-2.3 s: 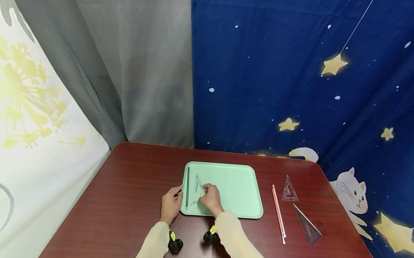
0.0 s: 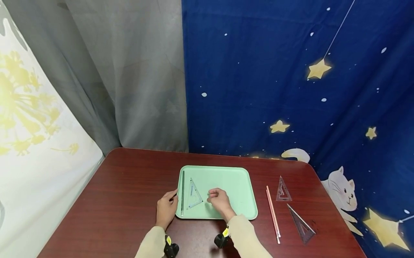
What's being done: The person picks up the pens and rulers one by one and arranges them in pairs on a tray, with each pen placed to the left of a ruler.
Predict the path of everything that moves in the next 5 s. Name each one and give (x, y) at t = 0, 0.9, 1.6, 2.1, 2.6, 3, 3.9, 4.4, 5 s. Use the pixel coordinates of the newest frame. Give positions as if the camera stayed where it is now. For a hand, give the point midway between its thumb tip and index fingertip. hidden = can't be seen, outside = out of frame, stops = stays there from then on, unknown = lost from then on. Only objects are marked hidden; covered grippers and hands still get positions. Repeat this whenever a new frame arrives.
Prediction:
tan wooden pencil: (274, 211) (274, 211) (274, 211) (274, 211) (274, 211) (274, 211) (274, 211) (280, 218) (279, 219)
right hand: (204, 197) (225, 198) (235, 202) (243, 204) (250, 205) (257, 208) (270, 215) (273, 218) (272, 219)

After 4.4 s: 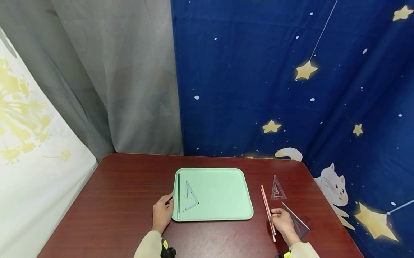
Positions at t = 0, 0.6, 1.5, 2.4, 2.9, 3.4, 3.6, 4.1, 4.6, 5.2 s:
tan wooden pencil: (268, 210) (267, 210) (265, 210) (253, 206) (246, 205) (243, 205) (243, 205) (239, 202) (235, 201) (228, 199)
right hand: (268, 216) (268, 218) (266, 219) (256, 216) (251, 216) (248, 217) (248, 217) (245, 215) (242, 214) (235, 212)

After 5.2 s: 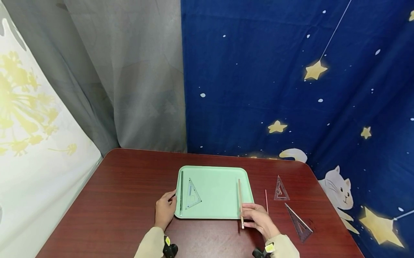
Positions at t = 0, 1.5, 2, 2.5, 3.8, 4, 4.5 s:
tan wooden pencil: (241, 204) (227, 200) (222, 196) (219, 194) (207, 194) stops
right hand: (238, 212) (223, 207) (217, 203) (215, 202) (203, 201) stops

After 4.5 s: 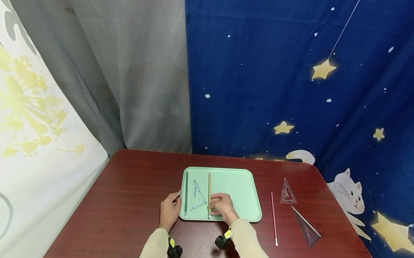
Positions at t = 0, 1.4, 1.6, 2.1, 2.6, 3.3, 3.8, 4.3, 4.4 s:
right hand: (205, 202) (204, 205) (204, 205) (208, 202) (211, 202) (217, 202) (226, 202) (236, 204) (236, 204)

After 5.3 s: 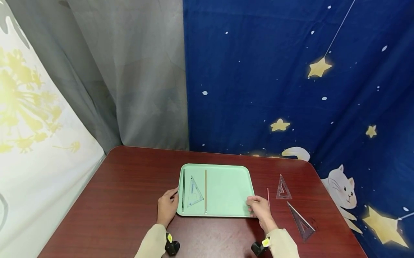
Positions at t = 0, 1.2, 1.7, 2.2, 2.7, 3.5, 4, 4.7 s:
large tinted set square: (302, 224) (302, 224) (302, 224) (302, 224) (302, 224) (299, 215) (298, 218) (291, 225)
right hand: (244, 202) (264, 206) (273, 208) (281, 210) (286, 215) (295, 219) (295, 223) (288, 221)

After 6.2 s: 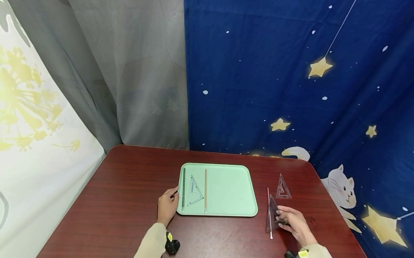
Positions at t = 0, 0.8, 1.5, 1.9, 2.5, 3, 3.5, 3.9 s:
large tinted set square: (272, 216) (263, 213) (255, 212) (251, 211) (244, 208) (239, 204) (234, 203) (230, 201)
right hand: (275, 214) (267, 211) (259, 209) (255, 209) (248, 205) (243, 202) (238, 200) (234, 199)

